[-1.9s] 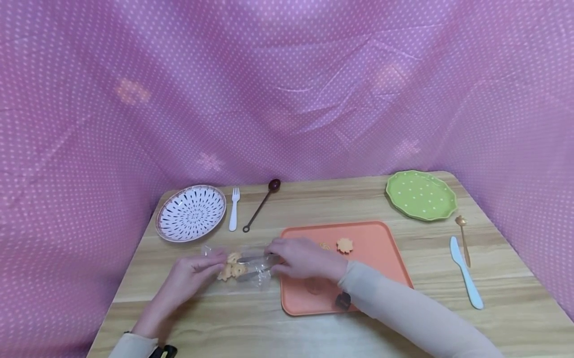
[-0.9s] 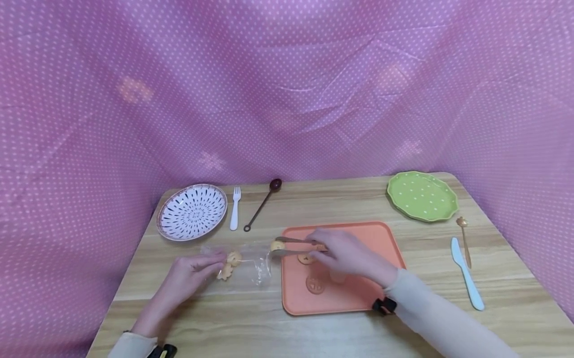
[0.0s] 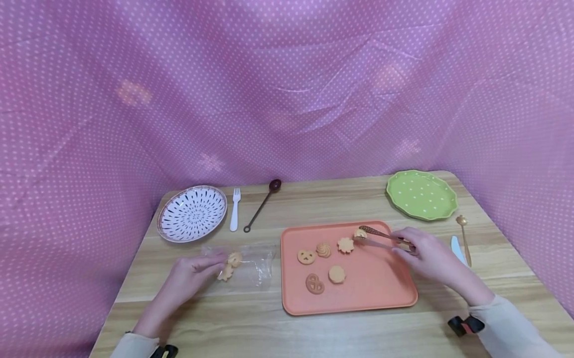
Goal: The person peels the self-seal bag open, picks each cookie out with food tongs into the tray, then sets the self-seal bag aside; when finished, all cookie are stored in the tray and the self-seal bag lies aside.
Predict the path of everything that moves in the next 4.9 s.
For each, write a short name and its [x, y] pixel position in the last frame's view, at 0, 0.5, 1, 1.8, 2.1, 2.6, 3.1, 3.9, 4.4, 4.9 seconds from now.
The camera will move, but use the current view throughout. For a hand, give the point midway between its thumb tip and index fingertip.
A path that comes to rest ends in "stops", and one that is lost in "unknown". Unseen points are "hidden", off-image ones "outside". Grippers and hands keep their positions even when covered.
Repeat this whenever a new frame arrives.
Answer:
metal food tongs: [387, 241] [389, 242] [356, 235] [277, 254] [265, 252] [256, 254] [260, 256] [256, 256] [266, 252] [292, 248]
round lion-face cookie: [235, 260] [235, 260] [235, 260] [235, 260] [235, 260] [235, 260] [235, 260] [232, 259] [245, 255] [268, 248]
right hand: [387, 243] [389, 245] [357, 237] [277, 251] [266, 254] [258, 257] [264, 257] [258, 257] [267, 253] [297, 250]

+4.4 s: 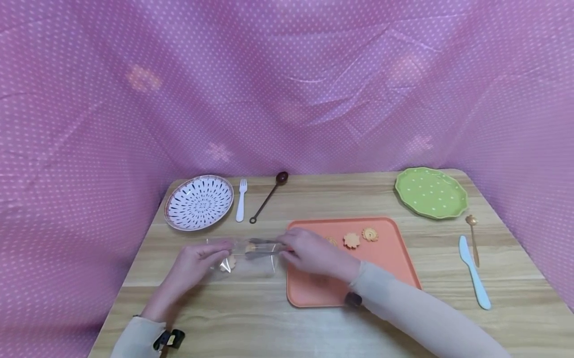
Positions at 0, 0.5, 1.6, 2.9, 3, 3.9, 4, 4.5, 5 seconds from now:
metal food tongs: [273, 246] [299, 243] [410, 272] [303, 244] [294, 243] [257, 260] [255, 260] [256, 260] [294, 246]
round lion-face cookie: [251, 248] [275, 242] [378, 266] stops
flower-shaped cookie: [228, 264] [228, 264] [228, 264] [228, 264] [228, 264] [228, 264] [228, 264] [234, 265] [270, 248]
right hand: [273, 247] [303, 245] [415, 276] [305, 244] [297, 244] [261, 261] [261, 264] [260, 260] [299, 244]

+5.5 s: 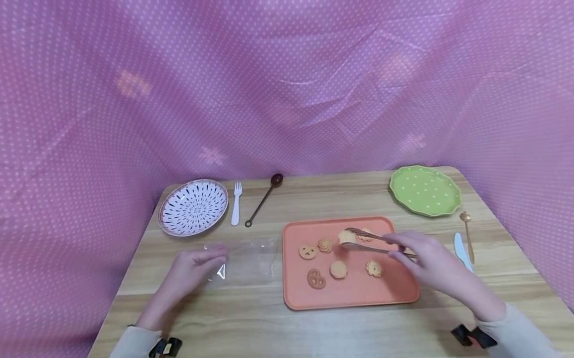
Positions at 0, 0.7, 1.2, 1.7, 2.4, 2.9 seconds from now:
metal food tongs: [377, 244] [416, 260] [420, 260] [437, 251] [436, 260] [434, 266]
flower-shaped cookie: [347, 238] [385, 251] stops
right hand: [381, 245] [420, 264] [424, 265] [438, 256] [436, 268] [433, 278]

